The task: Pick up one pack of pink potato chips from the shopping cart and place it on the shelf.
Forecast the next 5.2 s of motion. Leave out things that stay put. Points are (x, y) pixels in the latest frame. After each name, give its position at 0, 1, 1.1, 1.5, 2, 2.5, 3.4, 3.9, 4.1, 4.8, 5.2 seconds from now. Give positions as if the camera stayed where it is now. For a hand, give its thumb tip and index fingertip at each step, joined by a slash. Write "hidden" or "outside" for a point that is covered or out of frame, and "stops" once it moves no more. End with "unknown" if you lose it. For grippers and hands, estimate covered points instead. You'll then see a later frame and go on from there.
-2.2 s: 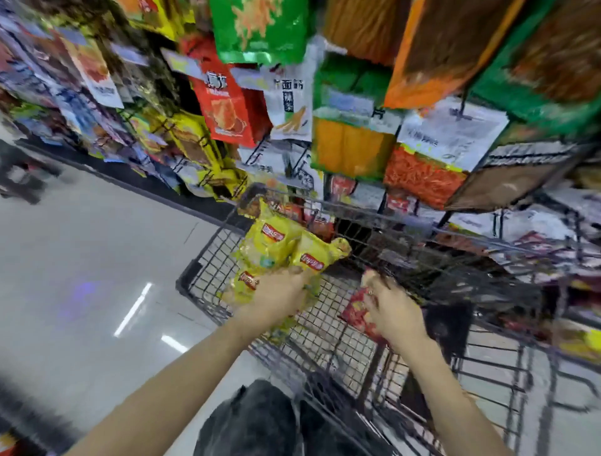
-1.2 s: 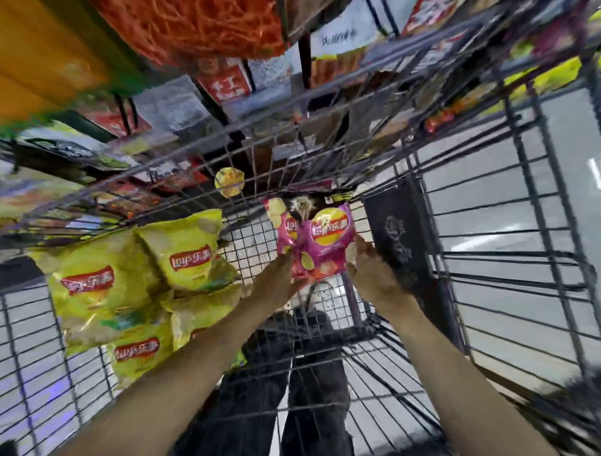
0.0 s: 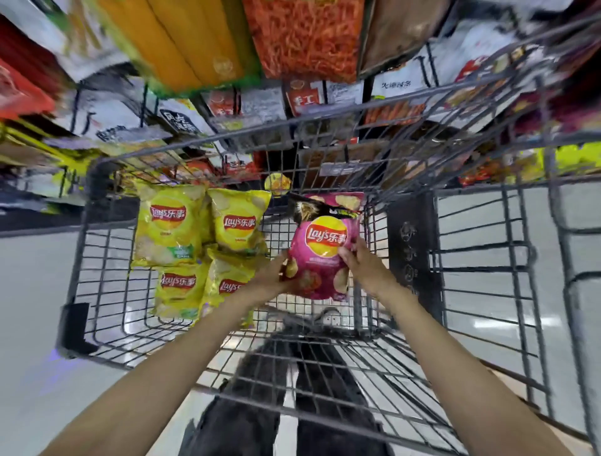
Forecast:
pink Lay's chip bag with black top: (322, 249) outside outside hidden hidden hidden hidden hidden hidden hidden hidden
left hand: (313, 286)/(302, 254) outside unknown

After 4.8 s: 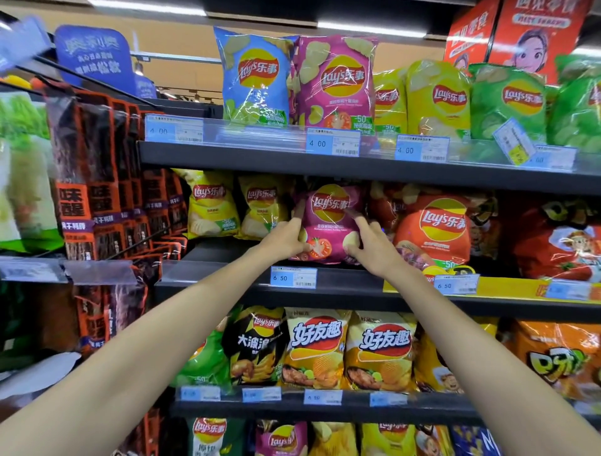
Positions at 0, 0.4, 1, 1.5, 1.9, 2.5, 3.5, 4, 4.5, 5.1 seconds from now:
left hand: (312, 248)/(301, 229) (302, 256)/(293, 226) outside unknown
right hand: (347, 247)/(349, 214) (354, 251)/(354, 226) outside/(190, 416) unknown

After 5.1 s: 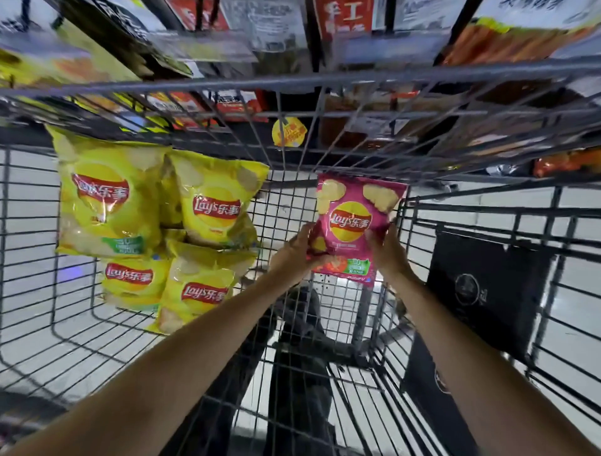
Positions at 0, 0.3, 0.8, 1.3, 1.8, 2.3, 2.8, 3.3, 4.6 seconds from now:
pink Lay's chip bag with green label: (353, 228) (351, 230) (337, 253) (300, 344) hidden hidden hidden hidden hidden
left hand: (341, 256)/(316, 228) (335, 264)/(316, 227) (299, 302)/(290, 244) outside/(214, 343) unknown
right hand: (365, 229)/(375, 228) (368, 227)/(376, 224) (356, 261)/(370, 253) outside/(351, 424) unknown

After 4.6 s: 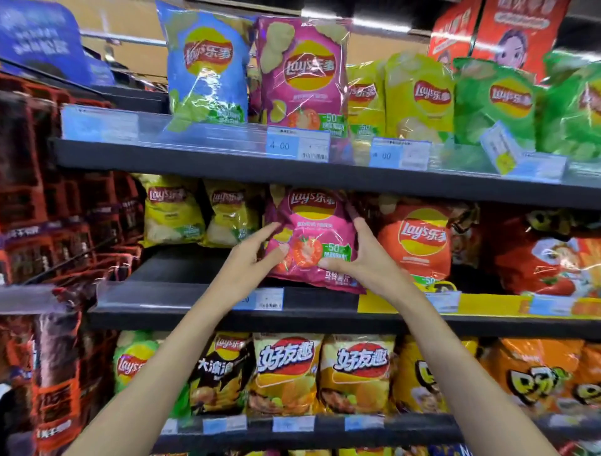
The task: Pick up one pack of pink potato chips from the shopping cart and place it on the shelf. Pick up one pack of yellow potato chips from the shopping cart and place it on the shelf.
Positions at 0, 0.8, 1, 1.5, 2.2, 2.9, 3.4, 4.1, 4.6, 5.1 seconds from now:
pink Lay's chip bag with green label: (314, 237) (324, 240) (324, 240) (331, 238) stops
left hand: (285, 247)/(280, 222) (310, 279)/(293, 221) (304, 277)/(295, 226) (211, 444)/(217, 384) unknown
right hand: (313, 263)/(344, 216) (344, 273)/(364, 222) (347, 277)/(364, 229) (293, 412)/(281, 366) unknown

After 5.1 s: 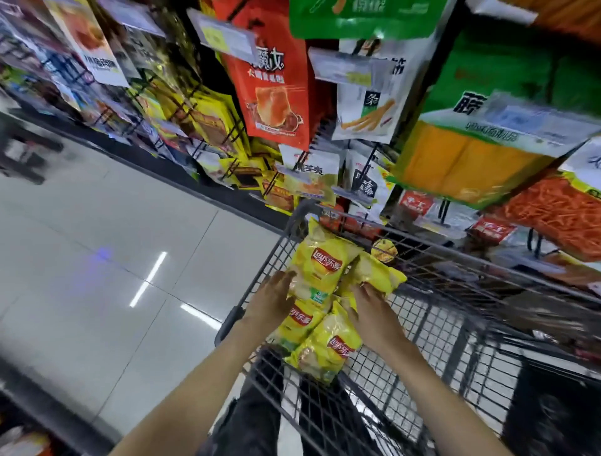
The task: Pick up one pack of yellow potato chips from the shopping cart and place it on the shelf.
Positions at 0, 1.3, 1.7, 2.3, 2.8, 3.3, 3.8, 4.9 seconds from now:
yellow Lay's chip bag: (321, 264) (337, 284) (357, 317) outside hidden hidden hidden hidden
left hand: (292, 296)/(294, 270) (311, 315)/(307, 274) (307, 341)/(316, 297) outside unknown
right hand: (347, 301)/(350, 283) (350, 277)/(373, 276) (379, 333)/(398, 324) outside unknown

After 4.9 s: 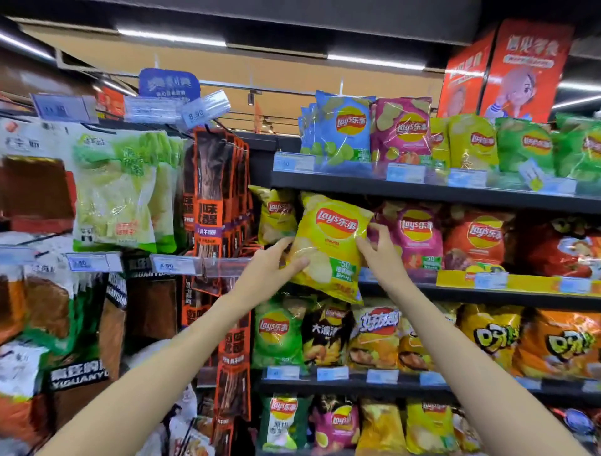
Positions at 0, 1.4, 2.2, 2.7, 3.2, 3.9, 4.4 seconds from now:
yellow Lay's chip bag: (328, 246) (332, 223) (342, 222) (342, 222) hidden hidden hidden
left hand: (310, 260)/(298, 241) (318, 244)/(305, 232) (287, 250)/(290, 226) (60, 405)/(72, 364) unknown
right hand: (358, 237)/(367, 225) (352, 248)/(348, 243) (315, 250)/(315, 229) (136, 378)/(138, 341) unknown

